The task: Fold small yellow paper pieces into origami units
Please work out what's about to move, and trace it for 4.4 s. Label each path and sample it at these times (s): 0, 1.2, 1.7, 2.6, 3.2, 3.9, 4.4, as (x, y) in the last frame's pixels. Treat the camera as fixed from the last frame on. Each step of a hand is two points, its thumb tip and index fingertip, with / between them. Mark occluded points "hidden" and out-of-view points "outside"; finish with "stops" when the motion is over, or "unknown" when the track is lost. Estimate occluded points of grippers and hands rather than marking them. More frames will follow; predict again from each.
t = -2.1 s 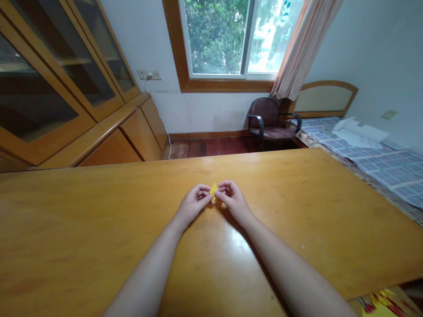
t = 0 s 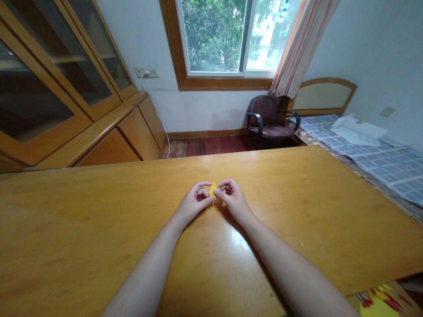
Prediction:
left hand: (215, 199)/(211, 187) (213, 198)/(211, 186) (215, 199)/(211, 186) (214, 197)/(211, 202) (214, 197)/(211, 202) (214, 198)/(209, 199) (206, 189)/(205, 191)
right hand: (215, 191)/(221, 187) (217, 190)/(222, 185) (216, 190)/(221, 185) (215, 191)/(219, 187) (213, 193)/(214, 197) (216, 190)/(216, 193) (215, 191)/(217, 193)

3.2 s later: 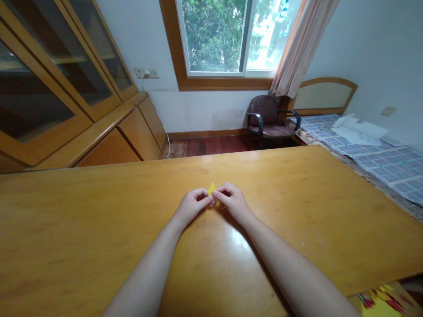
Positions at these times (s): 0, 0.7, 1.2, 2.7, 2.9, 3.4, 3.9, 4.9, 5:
left hand: (215, 198)/(212, 202) (214, 198)/(210, 199) (207, 189)/(205, 192) (206, 190)/(206, 195) (206, 190)/(206, 196) (205, 188)/(206, 197) (208, 192)/(208, 195) stops

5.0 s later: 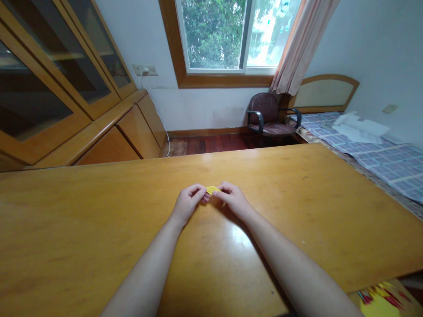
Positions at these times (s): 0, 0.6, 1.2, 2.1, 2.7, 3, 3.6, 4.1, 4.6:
right hand: (214, 193)/(216, 197) (213, 192)/(216, 197) (214, 193)/(218, 196) (216, 190)/(219, 194) (214, 192)/(218, 197) (213, 194)/(219, 198) (215, 192)/(219, 198) (221, 185)/(217, 193) (218, 187)/(217, 194)

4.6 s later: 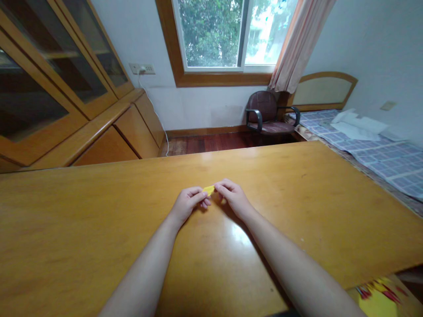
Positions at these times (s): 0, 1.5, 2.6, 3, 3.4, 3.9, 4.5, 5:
left hand: (208, 194)/(207, 201) (204, 188)/(206, 193) (209, 192)/(212, 200) (206, 189)/(205, 189) (203, 186)/(201, 183) (209, 193)/(210, 189) stops
right hand: (216, 186)/(215, 193) (218, 183)/(218, 188) (216, 187)/(222, 179) (211, 192)/(215, 185) (212, 191)/(215, 184) (214, 188)/(215, 188) (212, 192)/(211, 191) (213, 191)/(211, 193)

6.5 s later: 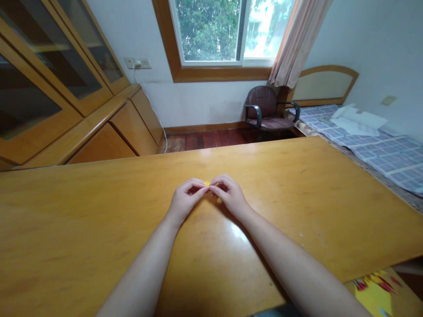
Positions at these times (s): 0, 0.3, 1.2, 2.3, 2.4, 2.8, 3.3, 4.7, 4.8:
left hand: (208, 190)/(205, 190) (209, 190)/(205, 191) (209, 189)/(203, 182) (212, 192)/(211, 191) (213, 193)/(211, 190) (213, 193)/(212, 191) (213, 193)/(213, 194) stops
right hand: (211, 188)/(211, 188) (211, 187)/(212, 188) (211, 188)/(213, 185) (212, 186)/(214, 180) (212, 187)/(214, 181) (212, 187)/(214, 180) (213, 185)/(214, 180) (213, 183)/(211, 189) (213, 183)/(211, 188)

